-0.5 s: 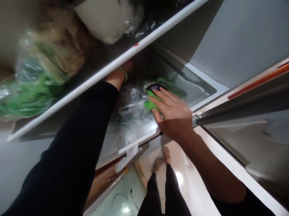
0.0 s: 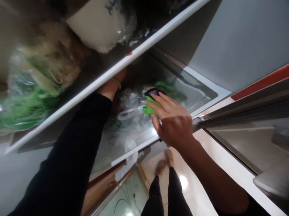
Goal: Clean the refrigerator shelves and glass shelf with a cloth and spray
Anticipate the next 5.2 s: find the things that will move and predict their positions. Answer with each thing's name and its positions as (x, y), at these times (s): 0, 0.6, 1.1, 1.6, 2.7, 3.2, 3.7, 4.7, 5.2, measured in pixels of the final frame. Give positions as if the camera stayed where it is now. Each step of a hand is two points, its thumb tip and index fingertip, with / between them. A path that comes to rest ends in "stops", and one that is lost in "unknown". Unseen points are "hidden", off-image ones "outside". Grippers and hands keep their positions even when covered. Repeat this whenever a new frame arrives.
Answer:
green and black cleaning cloth: (152, 103) (147, 122) (151, 140) stops
small clear bag of vegetables: hidden (117, 90) (98, 137) (96, 142) hidden hidden hidden hidden hidden
flat wooden stick: hidden hidden (132, 94) (126, 99) (107, 127) (128, 113) (138, 65) hidden hidden
right hand: (151, 114)/(142, 100) (148, 116)/(145, 105) (139, 98)/(138, 91) (135, 97)/(134, 96) (116, 143)/(118, 136) (142, 137)/(137, 126) unknown

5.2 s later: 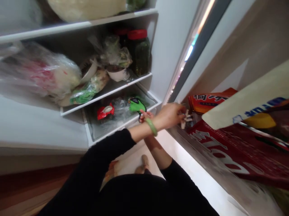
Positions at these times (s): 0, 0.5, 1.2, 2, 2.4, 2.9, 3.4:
green and black cleaning cloth: (137, 106) (137, 106) (137, 106) (137, 106) (137, 106) (134, 105) (125, 98)
red packet with an egg on it: (106, 112) (106, 112) (112, 109) (117, 84) (114, 87) stops
left hand: (184, 115)/(186, 116) (161, 115)/(160, 116) (111, 113)/(112, 102) (124, 92)/(113, 77) (124, 108)/(122, 100) (116, 131)/(116, 128) (107, 133)/(101, 123)

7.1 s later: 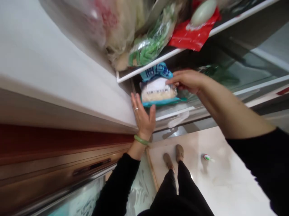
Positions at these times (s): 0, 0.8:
blue food packet: (158, 87) (180, 110)
left hand: (154, 106)/(139, 93) (157, 113)/(159, 102)
right hand: (166, 75)/(168, 82) (192, 97)/(195, 97)

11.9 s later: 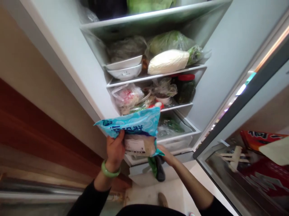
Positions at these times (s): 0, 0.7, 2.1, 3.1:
green and black cleaning cloth: hidden (161, 120) (157, 92) (172, 126)
blue food packet: (134, 132) (171, 32) (152, 45) (158, 39)
left hand: (125, 128)/(124, 126) (145, 33)/(148, 42) (139, 61)/(144, 55) (156, 62)/(153, 43)

